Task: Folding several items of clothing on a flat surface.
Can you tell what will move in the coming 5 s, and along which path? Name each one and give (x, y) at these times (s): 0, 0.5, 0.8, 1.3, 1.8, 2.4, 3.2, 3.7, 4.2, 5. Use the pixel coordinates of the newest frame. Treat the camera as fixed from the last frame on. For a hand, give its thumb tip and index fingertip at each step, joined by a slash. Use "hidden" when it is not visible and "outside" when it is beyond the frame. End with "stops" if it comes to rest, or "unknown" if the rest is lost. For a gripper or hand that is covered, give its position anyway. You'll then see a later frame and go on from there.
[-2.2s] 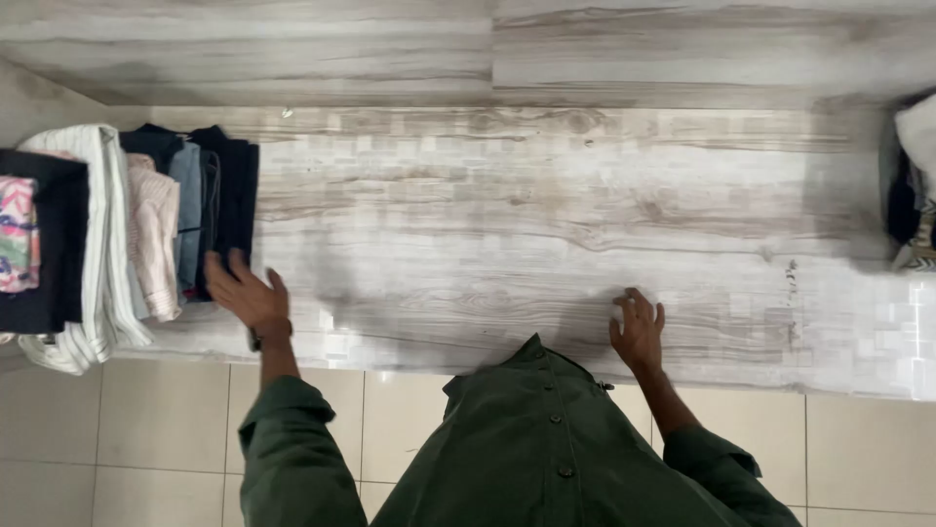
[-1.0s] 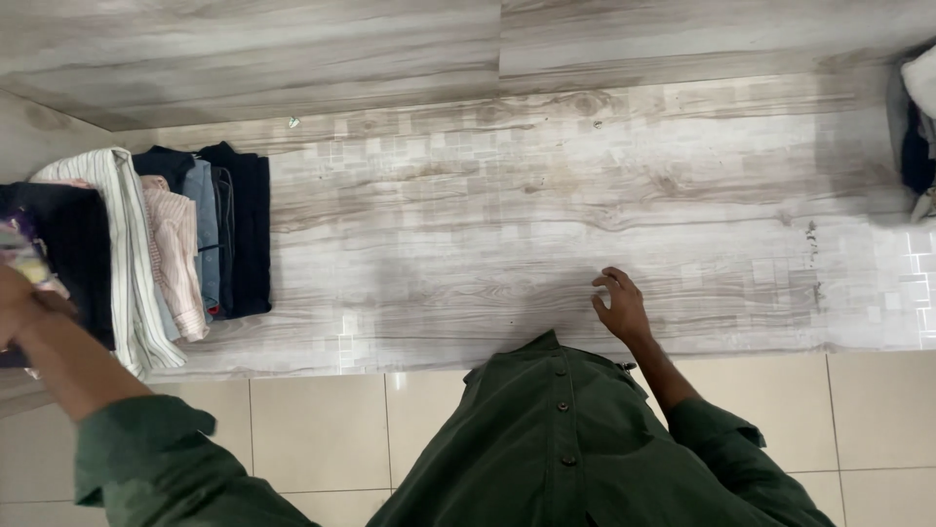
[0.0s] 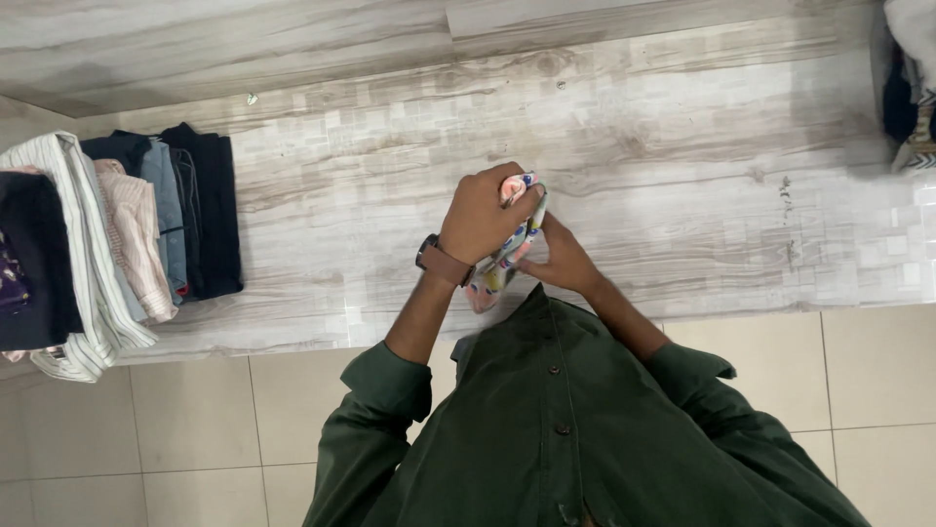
colorful floral baby top: (512, 237) (510, 194) (526, 180) (533, 171) (525, 226) (541, 220) (545, 228) (539, 208) (523, 198) (530, 198)
left hand: (534, 186)/(522, 190) (526, 199)/(527, 170) (440, 131)/(431, 102) (480, 248)/(477, 228) (494, 261)/(467, 236) (482, 212)/(472, 211) (494, 200)/(487, 205) (481, 198)/(460, 172) (455, 273)/(468, 250) (459, 220)/(459, 213)
right hand: (522, 254)/(529, 208) (552, 219)/(550, 195) (617, 147)/(612, 135) (576, 237)/(574, 208) (589, 208)/(606, 171) (592, 206)/(633, 178) (596, 266)/(588, 222) (592, 268)/(586, 222) (576, 273)/(571, 241) (598, 234)/(602, 224)

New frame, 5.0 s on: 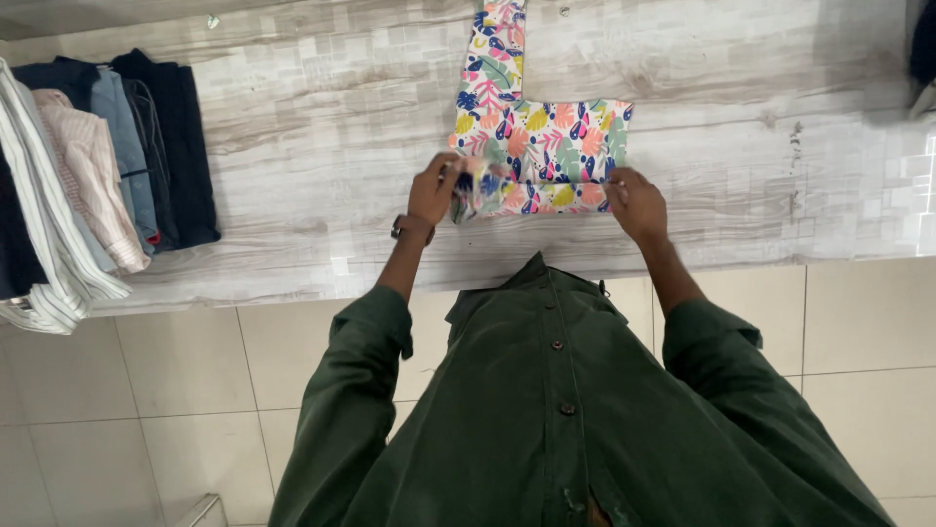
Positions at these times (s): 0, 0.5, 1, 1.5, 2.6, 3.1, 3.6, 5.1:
colorful floral baby top: (535, 149) (532, 168) (527, 173) (532, 169) (529, 166) (524, 173) (519, 178) (516, 167)
left hand: (456, 172)/(457, 164) (454, 217)/(448, 201) (474, 179)/(463, 163) (481, 211)/(470, 183) (448, 145)/(447, 134) (457, 186)/(456, 167) (455, 191)/(456, 170) (462, 193)/(454, 165)
right hand: (605, 189)/(610, 178) (611, 210)/(616, 193) (559, 204)/(555, 181) (549, 192)/(549, 174) (615, 138)/(609, 129) (575, 134)/(568, 123) (500, 97)/(499, 76) (509, 112)/(489, 78)

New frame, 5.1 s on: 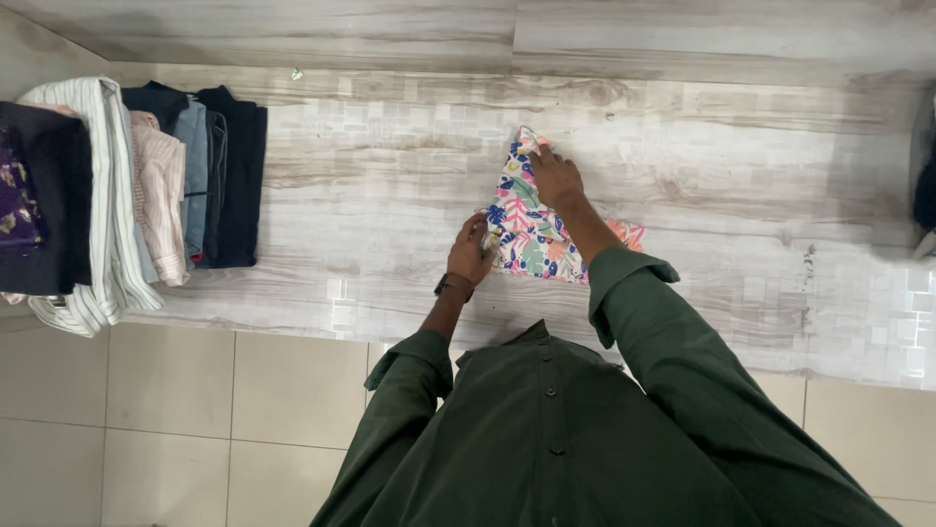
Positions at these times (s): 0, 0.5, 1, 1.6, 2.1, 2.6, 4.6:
colorful floral baby top: (544, 234) (555, 239) (552, 242) (556, 247) (599, 256) (563, 252) outside
left hand: (490, 250)/(488, 223) (492, 247)/(491, 219) (490, 235)/(487, 215) (523, 258)/(538, 231) (538, 273)/(549, 248) (551, 255)/(535, 238) (554, 292)/(559, 256)
right hand: (544, 186)/(531, 154) (566, 143)/(572, 131) (601, 233)/(600, 226) (605, 247)/(652, 239) (641, 263)/(665, 259) (588, 262)/(595, 234) outside

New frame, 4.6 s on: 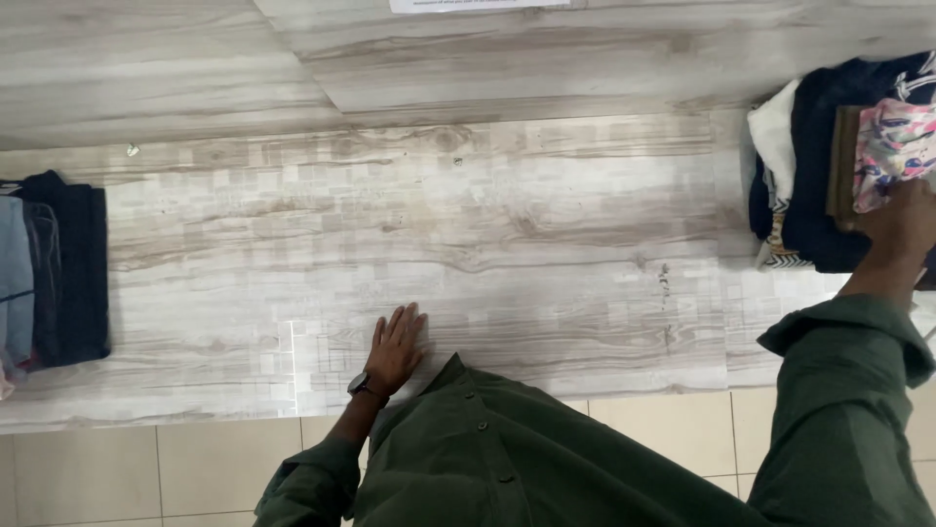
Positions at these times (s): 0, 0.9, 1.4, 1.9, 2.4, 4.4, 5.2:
left hand: (423, 350)/(422, 313) outside outside outside outside unknown
right hand: (841, 225)/(889, 192) (514, 339)/(511, 322) (499, 338)/(496, 326) (502, 348)/(500, 336) (500, 354)/(499, 343) (492, 336)/(491, 324) (486, 326)/(485, 312)

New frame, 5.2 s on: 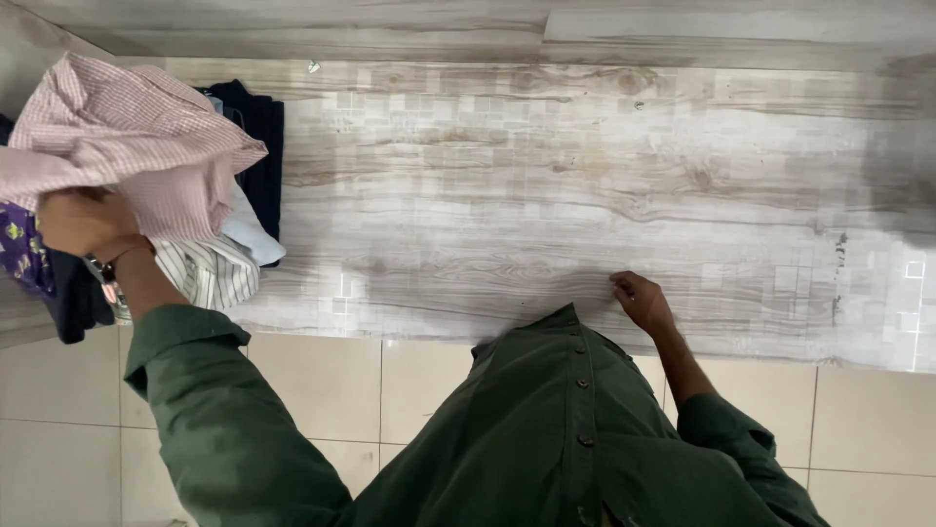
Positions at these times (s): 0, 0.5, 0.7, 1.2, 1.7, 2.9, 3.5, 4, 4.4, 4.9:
pink checked shirt: (139, 146) (134, 143) (386, 145) (506, 182) (639, 188) (551, 185) (560, 169) (579, 208) (588, 163) (562, 205)
left hand: (88, 190)/(71, 201) (97, 169)/(95, 166) (192, 171)/(188, 165) (470, 191)/(464, 181) (524, 157)/(524, 108) (430, 197)/(378, 180) (434, 204)/(418, 180) (392, 117)/(391, 115) (477, 171)/(466, 131) (433, 306)/(410, 280)
right hand: (613, 290)/(612, 276) (574, 262)/(573, 247) (532, 245)/(547, 192) (621, 203)/(639, 167) (788, 156)/(793, 142) (602, 277)/(601, 268) (662, 252)/(663, 242) (771, 186)/(762, 177) (682, 186)/(691, 163) (619, 331)/(649, 280)

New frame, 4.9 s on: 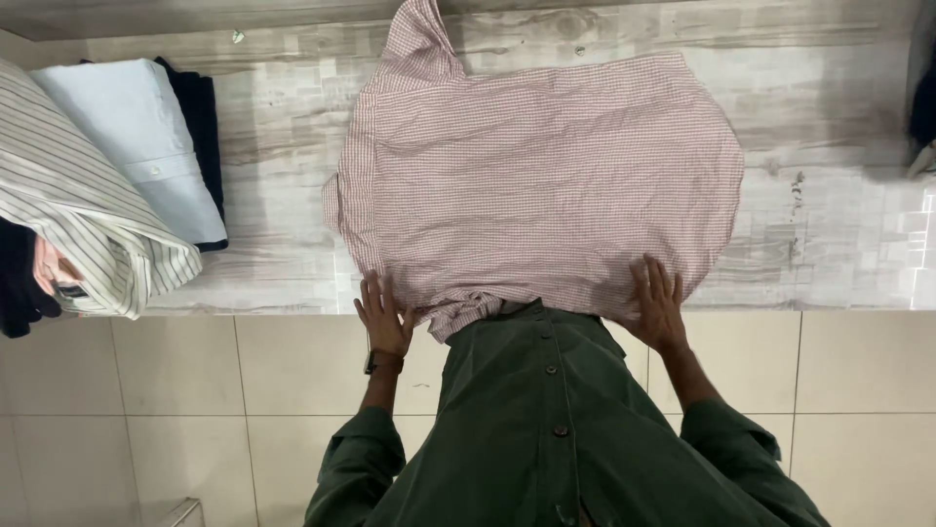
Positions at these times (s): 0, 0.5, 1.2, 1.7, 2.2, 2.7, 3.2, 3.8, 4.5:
pink checked shirt: (541, 187) (536, 173) (531, 165) (538, 174) (537, 171) (542, 176) (535, 185) (544, 184) (540, 195)
left hand: (412, 302)/(386, 277) (389, 300)/(399, 275) (384, 234)/(377, 223) (445, 233)/(448, 227) (379, 228)/(383, 224) (416, 243)/(403, 218) (417, 222)/(406, 209) (449, 190)/(452, 174) (373, 172)/(368, 156)
right hand: (605, 318)/(635, 264) (673, 285)/(672, 275) (680, 224)/(694, 204) (474, 294)/(470, 231) (502, 191)/(482, 196) (504, 227)/(529, 187) (590, 219)/(590, 198) (602, 149)/(597, 142) (699, 162)/(689, 164)

